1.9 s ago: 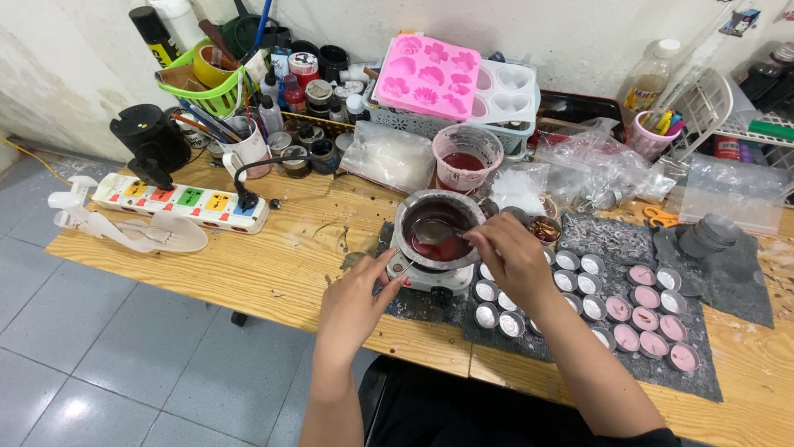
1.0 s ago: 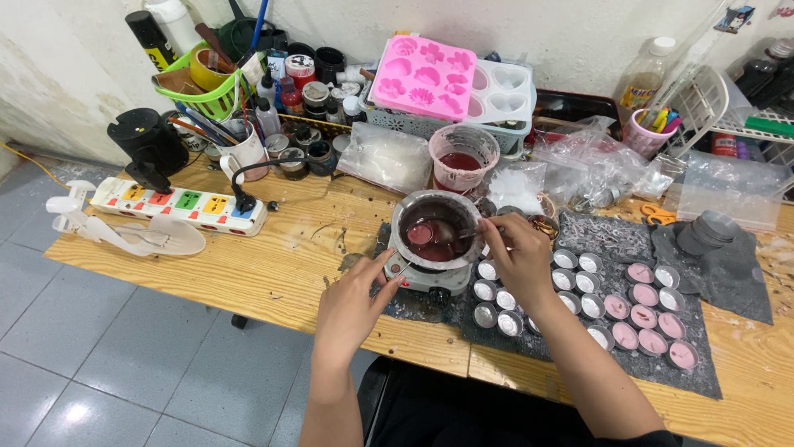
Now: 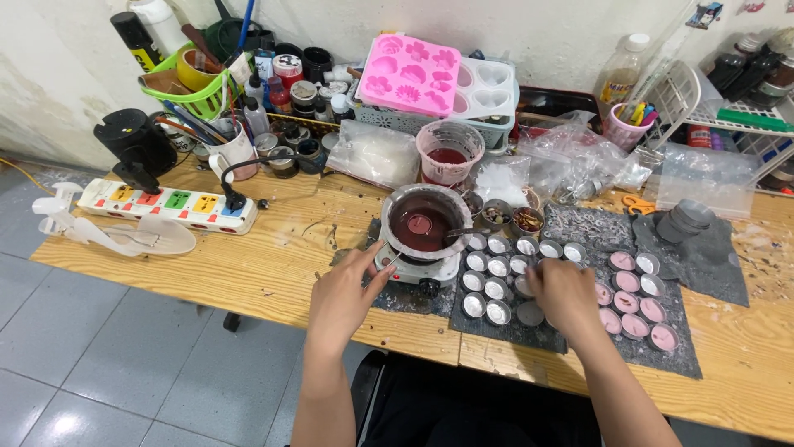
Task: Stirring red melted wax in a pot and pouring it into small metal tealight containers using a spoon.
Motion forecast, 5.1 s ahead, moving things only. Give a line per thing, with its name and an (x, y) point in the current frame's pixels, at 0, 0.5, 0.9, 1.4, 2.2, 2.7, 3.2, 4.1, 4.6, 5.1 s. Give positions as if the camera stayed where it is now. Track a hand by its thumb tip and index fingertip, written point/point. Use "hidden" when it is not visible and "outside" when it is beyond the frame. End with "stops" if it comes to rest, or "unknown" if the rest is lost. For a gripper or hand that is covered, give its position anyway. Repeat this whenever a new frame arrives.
metal tweezers: (531, 276) (443, 222) (432, 226) (458, 214) (439, 219) (430, 223) (449, 238) (479, 258) stops
small metal tealight cup: (419, 223) (419, 223) (418, 226) (442, 220) (413, 226) (413, 226) (425, 228) (449, 241) stops
pink wax disc with wick: (419, 223) (419, 223) (417, 226) (440, 220) (412, 230) stops
right hand: (524, 270)/(541, 285) (448, 230)/(466, 231) (435, 223)/(449, 228) (466, 215)/(480, 222) (455, 223)/(473, 225) (449, 228)/(453, 233) (468, 244)/(465, 238) (488, 270)/(496, 270) (489, 265)/(496, 266) (494, 263)/(500, 265)

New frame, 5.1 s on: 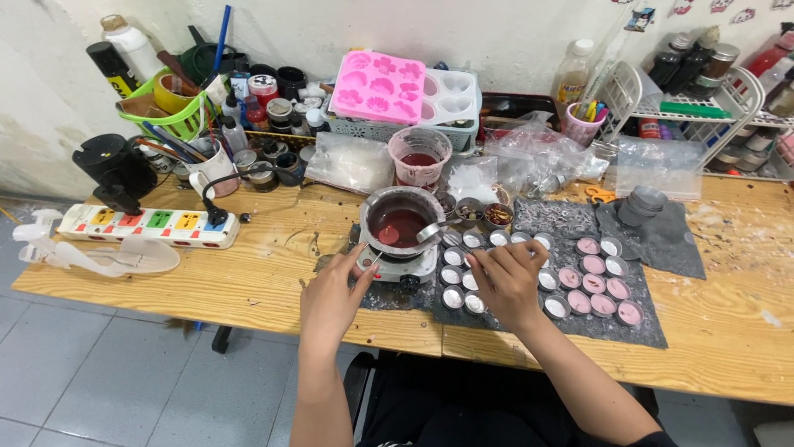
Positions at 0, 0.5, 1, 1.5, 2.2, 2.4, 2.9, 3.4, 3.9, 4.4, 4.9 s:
metal spoon: (448, 222) (448, 222) (448, 222) (448, 222) (448, 222) (448, 222) (436, 217) (443, 207) (434, 201) (430, 211) (427, 212)
metal tweezers: (458, 246) (545, 237) (602, 252) (569, 251) hidden hidden hidden hidden hidden hidden hidden
small metal tealight cup: (428, 232) (510, 232) (574, 256) hidden hidden hidden hidden hidden hidden hidden hidden
right hand: (468, 255)/(474, 256) (563, 248)/(571, 250) (603, 257)/(612, 260) (555, 256)/(558, 248) (488, 257)/(497, 231) (453, 232)/(453, 210) (452, 206)/(452, 203) (466, 195)/(456, 200) (446, 202)/(442, 200) (446, 208)/(442, 205) (437, 221)/(435, 215)

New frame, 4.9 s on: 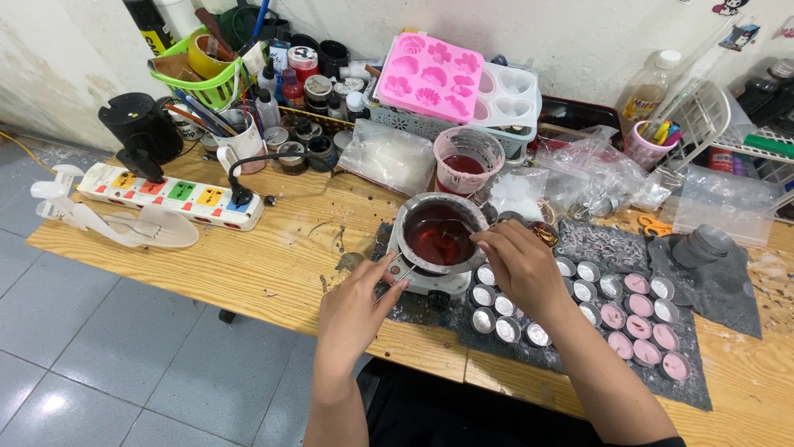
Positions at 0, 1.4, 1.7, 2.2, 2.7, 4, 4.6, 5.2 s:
metal spoon: (469, 231) (471, 213) (464, 240) (473, 232) (461, 234) (468, 237) (462, 226) (460, 235)
right hand: (479, 243)/(478, 236) (485, 213)/(481, 209) (474, 254)/(473, 247) (481, 228)/(485, 228) (473, 216)/(473, 219) (474, 248)/(474, 241) (473, 230)/(471, 227) (497, 213)/(482, 221)

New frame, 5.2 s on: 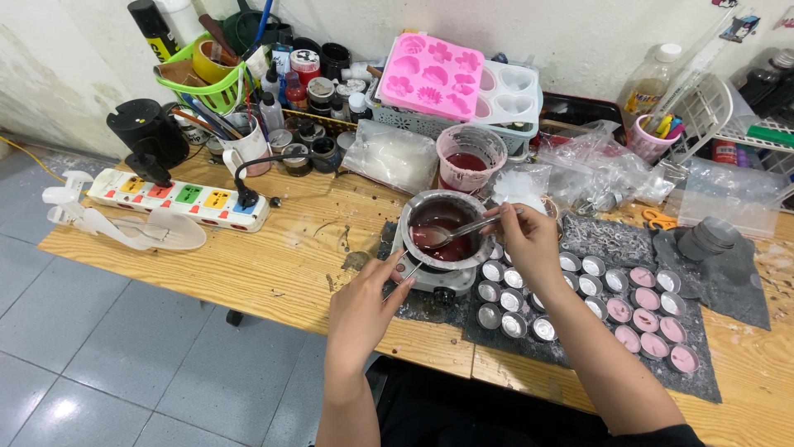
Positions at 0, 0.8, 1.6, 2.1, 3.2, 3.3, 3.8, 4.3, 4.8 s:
metal spoon: (464, 230) (478, 236) (477, 224) (470, 235) (473, 229) (469, 235) (466, 241) (469, 238) (481, 232)
right hand: (501, 207)/(485, 215) (488, 227)/(480, 230) (516, 212)/(502, 214) (486, 245)/(480, 239) (481, 236)/(485, 232) (480, 240)/(478, 235) (480, 246)/(478, 238) (484, 243)/(479, 235) (493, 226)/(490, 225)

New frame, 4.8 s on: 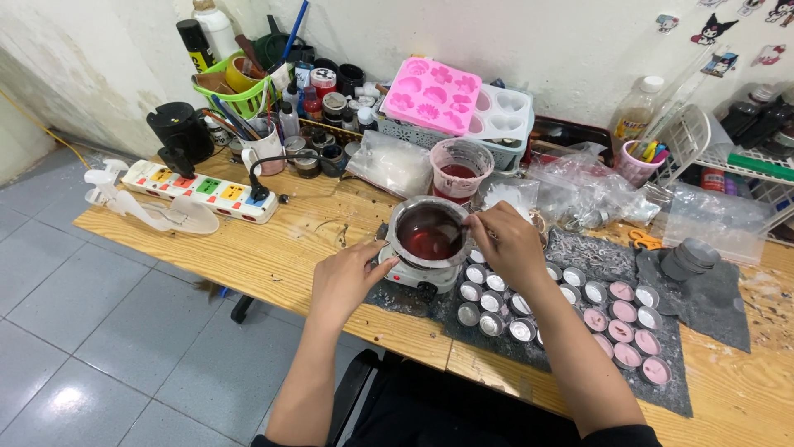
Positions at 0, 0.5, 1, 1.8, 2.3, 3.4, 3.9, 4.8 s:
metal spoon: (460, 228) (453, 228) (462, 233) (460, 232) (457, 234) (461, 250) (471, 257) (471, 257)
metal tweezers: hidden hidden hidden hidden hidden hidden (544, 319) (447, 233)
right hand: (469, 221)/(468, 222) (487, 205)/(473, 213) (472, 218)/(472, 223) (467, 215)/(471, 220) (488, 208)/(474, 218) (467, 254)/(466, 245) (534, 293)/(548, 293) (452, 236)/(459, 229)

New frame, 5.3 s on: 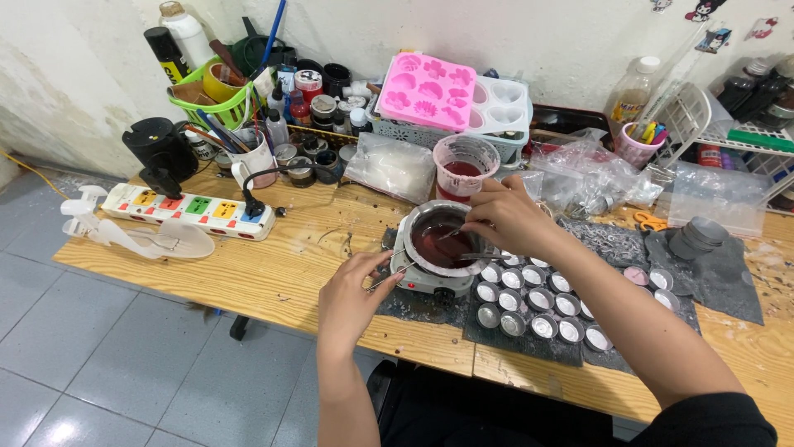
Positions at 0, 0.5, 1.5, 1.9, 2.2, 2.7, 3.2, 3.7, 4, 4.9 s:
metal tweezers: (455, 231) (454, 231) (488, 219) (502, 218) (536, 230) (654, 257) (657, 261) (660, 260) (667, 253) (672, 301)
small wick with metal tab: hidden hidden (460, 230) (474, 220) (509, 228) hidden hidden hidden hidden hidden
right hand: (467, 234)/(471, 228) (463, 233)/(468, 229) (509, 217)/(509, 219) (525, 217)/(525, 222) (549, 237)/(551, 233) (647, 256)/(654, 255) (650, 262)/(657, 264) (654, 266)/(665, 268) (668, 261)/(671, 258) (658, 292)/(678, 293)

